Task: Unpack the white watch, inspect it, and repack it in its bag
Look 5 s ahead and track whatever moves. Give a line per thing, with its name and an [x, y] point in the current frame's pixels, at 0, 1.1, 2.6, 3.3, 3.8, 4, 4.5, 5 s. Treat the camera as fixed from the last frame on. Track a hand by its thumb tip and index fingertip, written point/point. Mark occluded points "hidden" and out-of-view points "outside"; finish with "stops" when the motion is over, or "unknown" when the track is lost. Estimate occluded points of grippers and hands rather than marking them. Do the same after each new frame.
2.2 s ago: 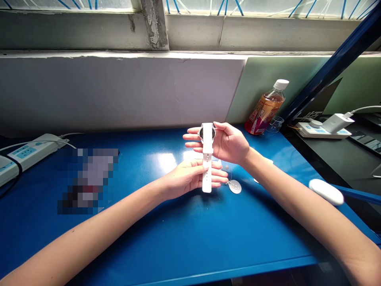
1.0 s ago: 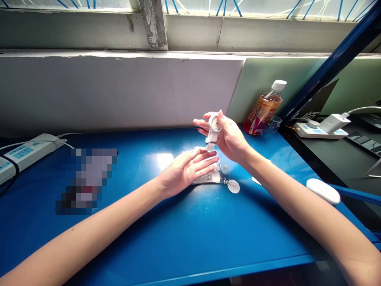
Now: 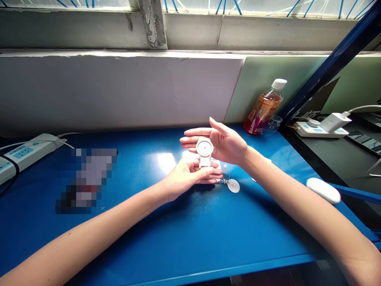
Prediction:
white wristwatch: [205, 149] [197, 143] [218, 162] [210, 167] [207, 167] [207, 167] hidden hidden
clear plastic bag with round tag: [207, 175] [207, 175] [205, 167] stops
left hand: [221, 170]/[222, 168] [212, 158]/[210, 156] [203, 175]/[205, 159] [204, 176]/[204, 159] stops
right hand: [206, 118]/[188, 135] [209, 110]/[193, 125] [227, 158]/[224, 156] [219, 167]/[217, 166] [224, 167]/[214, 148] [223, 171]/[215, 142] [224, 158]/[216, 153] [223, 160]/[216, 156]

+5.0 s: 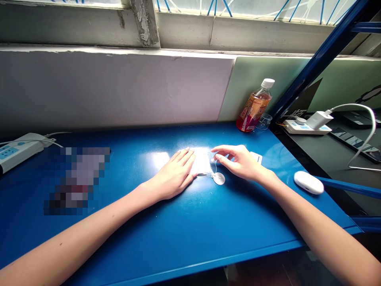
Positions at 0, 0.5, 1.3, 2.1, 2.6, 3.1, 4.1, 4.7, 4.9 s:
clear plastic bag with round tag: [198, 162] [199, 162] [198, 164] [202, 165] [206, 169] [206, 173] [202, 169] stops
left hand: [199, 175]/[198, 157] [198, 175]/[198, 157] [199, 175]/[198, 158] [197, 176]/[204, 158] [200, 179]/[199, 146] [203, 197]/[203, 156] [201, 192]/[195, 155] stops
right hand: [216, 157]/[210, 153] [209, 171]/[205, 169] [206, 175]/[200, 165] [215, 160]/[210, 157] [214, 151]/[214, 156] [210, 155]/[208, 154] [213, 190]/[205, 151] stops

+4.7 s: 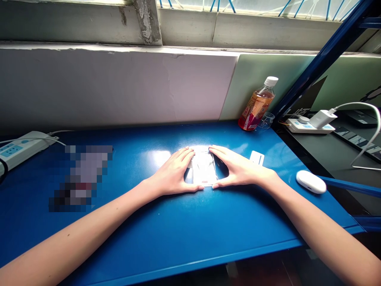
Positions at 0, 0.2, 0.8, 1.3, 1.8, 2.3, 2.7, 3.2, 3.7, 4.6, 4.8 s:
white wristwatch: [203, 164] [203, 164] [203, 164] [203, 164] [203, 164] [202, 164] [198, 160] stops
clear plastic bag with round tag: [204, 168] [204, 168] [204, 168] [204, 168] [204, 167] [201, 167] [199, 161] stops
left hand: [202, 191]/[196, 154] [203, 191]/[195, 152] [202, 194]/[196, 152] [200, 195]/[196, 151] [200, 192]/[196, 151] [195, 177]/[195, 151] [197, 168]/[194, 154] [199, 173]/[194, 153] [198, 170]/[193, 152] [199, 172]/[193, 152] [198, 175]/[192, 149]
right hand: [214, 189]/[207, 150] [214, 189]/[207, 150] [217, 189]/[209, 149] [217, 189]/[209, 149] [217, 189]/[208, 150] [215, 170]/[214, 160] [213, 171]/[212, 158] [212, 174]/[207, 149] [213, 173]/[210, 150] stops

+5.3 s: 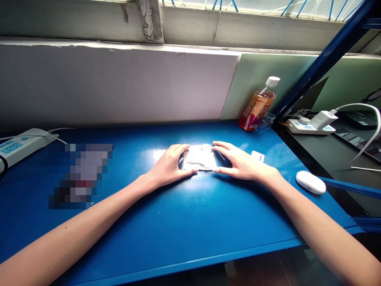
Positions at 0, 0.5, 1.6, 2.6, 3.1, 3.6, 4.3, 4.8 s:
left hand: [197, 172]/[192, 148] [191, 157]/[192, 153] [199, 172]/[197, 153] [198, 178]/[193, 152] [198, 178]/[195, 150] [197, 172]/[195, 155] [199, 175]/[193, 150] [199, 177]/[192, 152]
right hand: [215, 172]/[212, 150] [217, 159]/[210, 158] [211, 170]/[206, 151] [212, 176]/[211, 151] [212, 175]/[212, 150] [212, 175]/[211, 150] [212, 174]/[210, 149] [214, 166]/[210, 151]

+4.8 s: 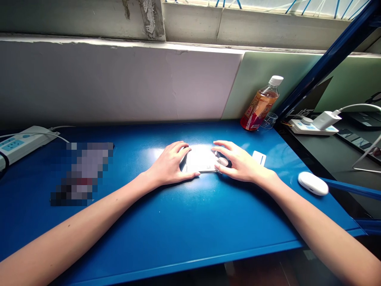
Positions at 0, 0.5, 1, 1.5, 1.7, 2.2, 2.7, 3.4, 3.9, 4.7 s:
white wristwatch: hidden hidden hidden hidden hidden hidden [201, 160] [202, 160] [208, 159] [209, 158]
left hand: [199, 177]/[193, 151] [196, 172]/[202, 156] [197, 171]/[203, 156] [195, 171]/[201, 156] [191, 171]/[197, 158] [198, 174]/[195, 150] stops
right hand: [215, 165]/[211, 151] [217, 159]/[213, 158] [217, 161]/[208, 153] [221, 157]/[211, 152] [218, 158]/[214, 155] [214, 163]/[212, 157] [213, 164]/[209, 159] [212, 165]/[208, 163] [218, 161]/[214, 156] [212, 166]/[208, 155]

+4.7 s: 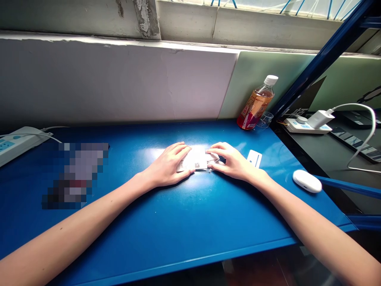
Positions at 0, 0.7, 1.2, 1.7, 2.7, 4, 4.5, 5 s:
white wristwatch: [206, 158] [213, 157] [220, 145] [220, 146] [218, 131] [195, 139] [198, 137] [198, 135]
left hand: [192, 172]/[193, 151] [193, 171]/[193, 151] [194, 172]/[191, 149] [182, 151]/[175, 125] [211, 157]/[213, 169] [204, 156]/[216, 170] [206, 156]/[219, 168] [206, 156]/[218, 167]
right hand: [208, 166]/[205, 155] [211, 166]/[208, 157] [219, 150]/[215, 144] [217, 151]/[214, 143] [222, 121]/[211, 131] [194, 122]/[174, 134] [196, 119]/[175, 132] [196, 116]/[178, 132]

